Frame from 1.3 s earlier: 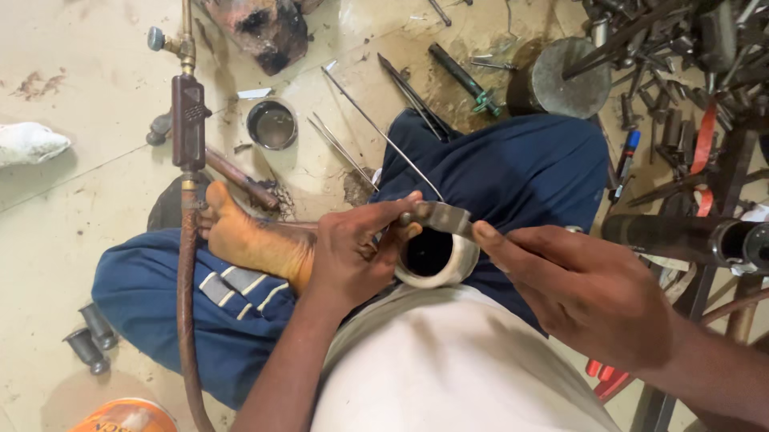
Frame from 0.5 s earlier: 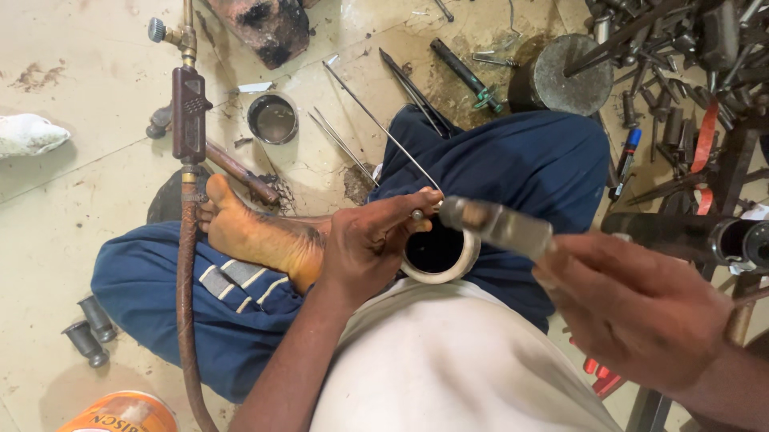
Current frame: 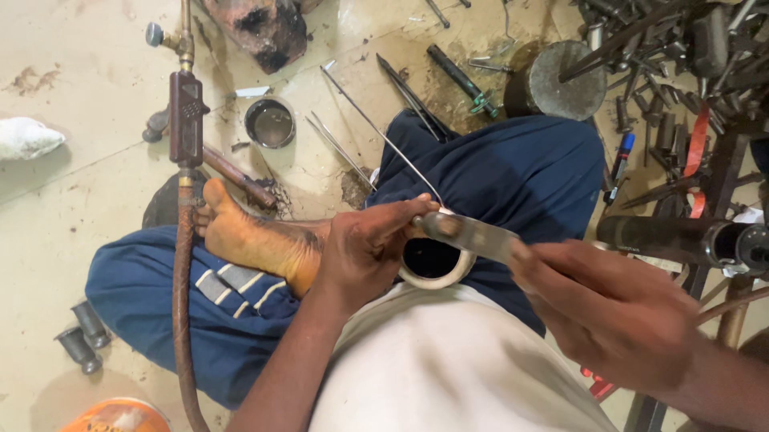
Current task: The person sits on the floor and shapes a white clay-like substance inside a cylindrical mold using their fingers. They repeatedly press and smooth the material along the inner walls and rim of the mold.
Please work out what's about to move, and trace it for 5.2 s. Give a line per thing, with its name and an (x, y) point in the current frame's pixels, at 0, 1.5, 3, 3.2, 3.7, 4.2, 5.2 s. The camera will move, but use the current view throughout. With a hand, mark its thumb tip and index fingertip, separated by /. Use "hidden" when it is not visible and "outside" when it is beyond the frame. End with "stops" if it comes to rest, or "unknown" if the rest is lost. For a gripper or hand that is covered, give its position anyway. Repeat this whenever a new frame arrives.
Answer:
small steel hammer: (469, 234) (484, 214) (452, 231) (446, 239) (447, 236) (451, 232) (446, 238)
right hand: (523, 272)/(510, 243) (534, 266)/(536, 235) (523, 288)/(506, 254) (533, 304)/(505, 262) (520, 294)/(495, 257) (513, 289)/(495, 259) (504, 292)/(488, 255)

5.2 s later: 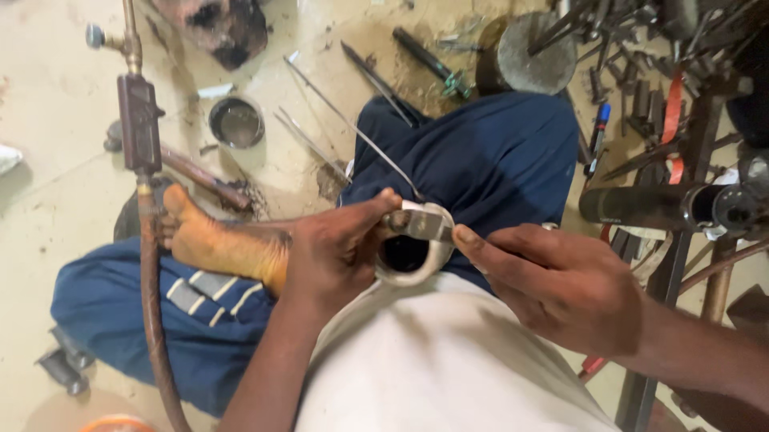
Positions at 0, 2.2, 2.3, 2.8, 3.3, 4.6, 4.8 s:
small steel hammer: (419, 224) hidden hidden hidden (491, 189) hidden hidden
white cylindrical mold with rounded rim: (412, 250) (443, 229) (443, 229) (437, 237) (408, 237) (400, 221) (403, 237)
right hand: (484, 274)/(463, 238) (497, 191)/(382, 128) (492, 191)/(369, 142) (457, 170)/(371, 149) (433, 181)/(402, 197) (426, 275)/(414, 144) (430, 283)/(413, 153)

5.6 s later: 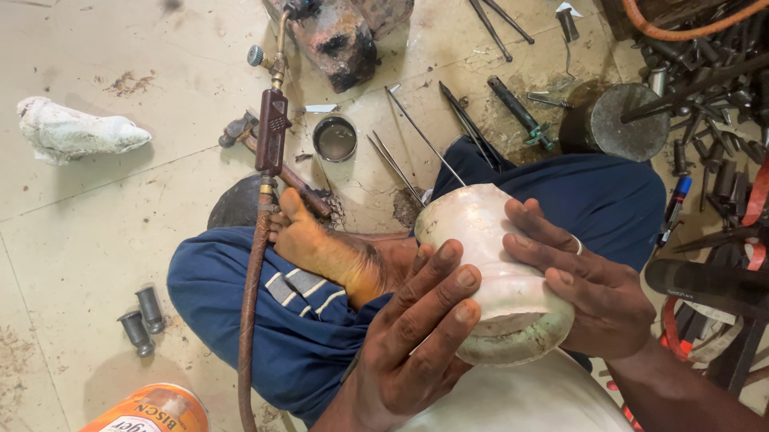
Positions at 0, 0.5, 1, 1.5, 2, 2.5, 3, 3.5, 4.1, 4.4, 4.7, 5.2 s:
white cylindrical mold with rounded rim: (493, 274) (479, 279) (453, 268) (481, 262) (464, 239) (499, 244) (506, 234) (506, 235) (464, 214) (460, 215) (472, 232) (495, 206)
left hand: (495, 337)/(472, 304) (479, 325)/(426, 236) (456, 295)/(402, 214) (423, 253)/(417, 216) (413, 222)/(411, 186) (426, 215)/(438, 181) (440, 219)/(439, 175) (443, 209)/(438, 173) (409, 193)/(413, 183) (404, 194)/(406, 181) (412, 197)/(417, 169) (427, 211)/(435, 173)
right hand: (526, 328)/(547, 277) (491, 319)/(506, 204) (480, 282)/(459, 208) (503, 213)/(458, 226) (552, 234)/(481, 215) (505, 243)/(463, 242) (524, 244)/(475, 251) (533, 254)/(479, 260) (526, 236)/(460, 258) (520, 239)/(460, 257) (545, 233)/(484, 230) (532, 235)/(492, 226)

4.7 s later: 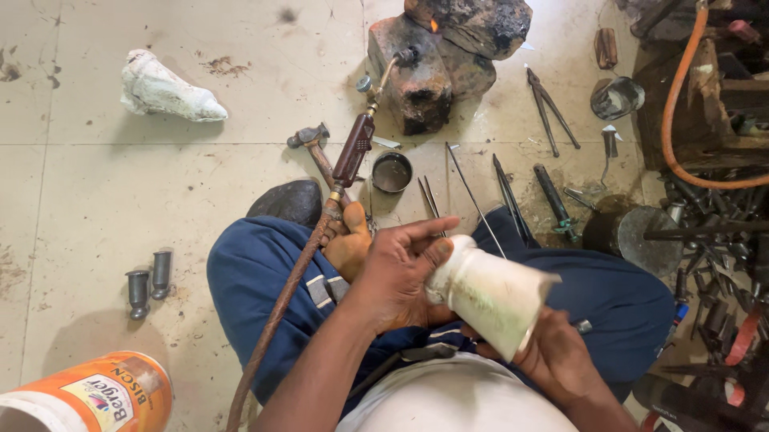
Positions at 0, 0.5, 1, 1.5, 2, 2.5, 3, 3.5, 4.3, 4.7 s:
white cylindrical mold with rounded rim: (493, 294) (532, 275) (539, 293) (515, 294) (506, 286) (460, 301) (468, 328) (466, 299) (474, 324) (460, 323)
left hand: (454, 245)/(461, 222) (469, 261)/(481, 230) (479, 269)/(491, 233) (477, 269)/(479, 208) (475, 282)/(458, 219) (472, 323)/(467, 259) (464, 347)/(469, 295) (455, 287)/(463, 266) (478, 367)/(482, 275) (459, 346)/(459, 282)
right hand: (559, 315)/(496, 297) (541, 315)/(501, 295) (556, 345)/(470, 321) (553, 300)/(520, 287) (521, 311)/(542, 274) (503, 339)/(516, 278) (504, 327)/(504, 289) (508, 296)/(504, 258) (522, 323)/(519, 281) (506, 330)/(502, 296)

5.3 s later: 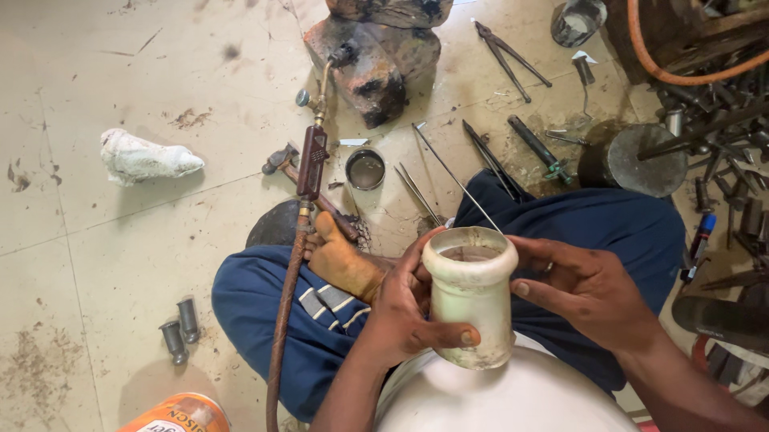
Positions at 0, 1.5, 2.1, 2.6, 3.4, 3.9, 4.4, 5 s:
white cylindrical mold with rounded rim: (471, 296) hidden (242, 129) (194, 199) (222, 169) (226, 181) (277, 247) (392, 250)
white tapered plaster figure: (147, 160) (209, 166) (226, 198) (217, 215) (235, 183) (225, 206) (235, 290) (383, 262)
left hand: (473, 334)/(446, 232) (206, 190)/(183, 144) (255, 197)/(203, 202) (264, 219)/(188, 230) (237, 209)/(232, 210) (209, 221)/(220, 204) (209, 282)/(219, 226) (301, 269)/(341, 228)
right hand: (526, 294)/(516, 240) (369, 254)/(351, 202) (265, 154)/(242, 79) (213, 220)/(176, 165) (247, 171)/(198, 153) (232, 190)/(175, 157) (318, 270)/(240, 165) (440, 274)/(371, 167)

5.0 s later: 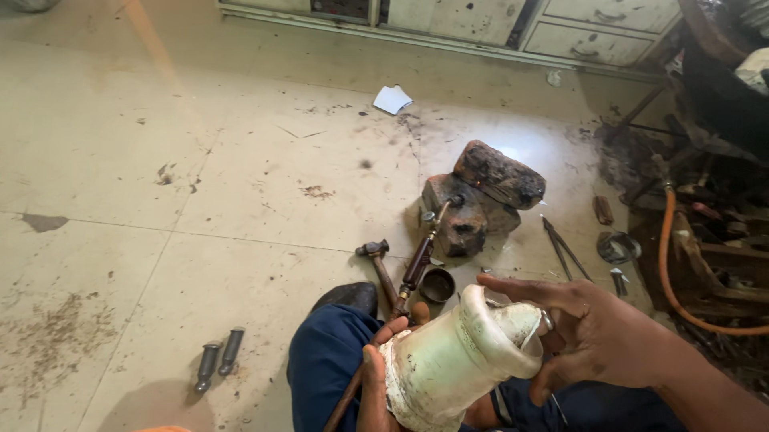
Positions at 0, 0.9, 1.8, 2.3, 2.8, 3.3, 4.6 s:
white cylindrical mold with rounded rim: (463, 358) (455, 379) (451, 386) (450, 390) (446, 390) (448, 398) (487, 393)
white tapered plaster figure: (457, 364) (449, 383) (444, 390) (443, 394) (440, 395) (441, 402) (481, 395)
left hand: (361, 345)/(400, 324) (386, 371)/(376, 344) (391, 371)/(423, 373) (380, 376)/(410, 378) (376, 381)/(407, 385) (374, 387)/(405, 390) (406, 395)/(424, 352)
right hand: (530, 385)/(480, 282) (541, 402)/(478, 297) (512, 417)/(465, 304) (515, 411)/(472, 304) (528, 416)/(492, 307) (520, 419)/(492, 327) (521, 429)/(514, 323)

